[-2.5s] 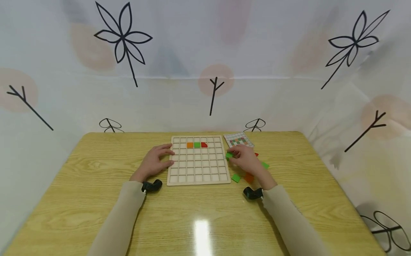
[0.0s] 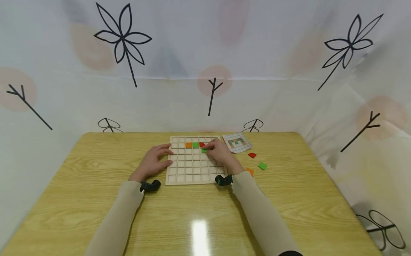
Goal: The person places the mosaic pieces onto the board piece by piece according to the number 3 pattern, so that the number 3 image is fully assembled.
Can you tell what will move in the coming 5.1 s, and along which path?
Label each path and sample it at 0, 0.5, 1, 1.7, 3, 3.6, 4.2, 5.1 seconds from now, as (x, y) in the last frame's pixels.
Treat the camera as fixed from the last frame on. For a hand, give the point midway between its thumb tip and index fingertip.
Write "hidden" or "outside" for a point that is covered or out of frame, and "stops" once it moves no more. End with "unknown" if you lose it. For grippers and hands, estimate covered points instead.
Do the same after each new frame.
right hand: (210, 151) (209, 151) (208, 152) (213, 148) (251, 166) (255, 173) (258, 171) (256, 168)

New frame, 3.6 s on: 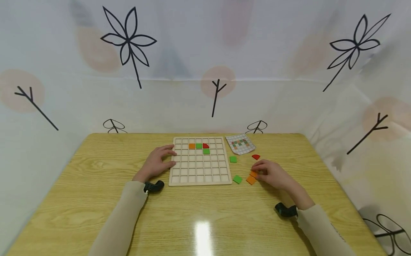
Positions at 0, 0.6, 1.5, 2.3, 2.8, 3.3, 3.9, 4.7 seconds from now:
orange square tile: (254, 174) (256, 171) (255, 169) (238, 164) (223, 160) (212, 158) (210, 158) (208, 158)
right hand: (259, 174) (262, 173) (259, 170) (242, 166) (227, 162) (216, 159) stops

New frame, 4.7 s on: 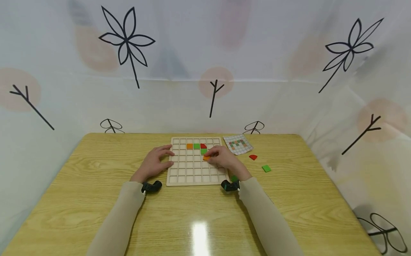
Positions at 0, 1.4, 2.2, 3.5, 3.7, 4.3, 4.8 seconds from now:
right hand: (212, 159) (211, 158) (210, 158) (229, 157) (233, 161) (240, 174) (240, 177)

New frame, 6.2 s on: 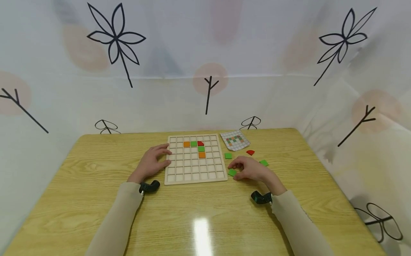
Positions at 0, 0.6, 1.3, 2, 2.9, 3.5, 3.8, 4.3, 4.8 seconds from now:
green square tile: (232, 173) (232, 170) (229, 162) (218, 156) (201, 154) (197, 156) stops
right hand: (237, 174) (237, 172) (234, 163) (223, 157) (207, 155) (201, 157) stops

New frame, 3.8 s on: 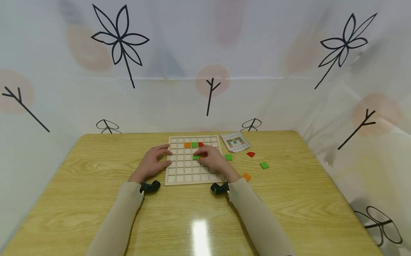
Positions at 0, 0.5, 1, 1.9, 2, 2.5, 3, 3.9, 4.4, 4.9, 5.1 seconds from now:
right hand: (201, 159) (200, 158) (200, 158) (199, 158) (199, 158) (202, 155) (216, 152) (232, 157) (230, 157) stops

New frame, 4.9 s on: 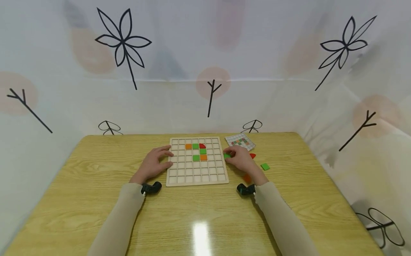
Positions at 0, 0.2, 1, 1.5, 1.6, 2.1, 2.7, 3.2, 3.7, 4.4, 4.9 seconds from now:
green square tile: (227, 156) (227, 155) (222, 154) (213, 158) (211, 159) (207, 161) (208, 163) (207, 163) stops
right hand: (230, 156) (230, 156) (224, 155) (215, 160) (213, 161) (209, 164) stops

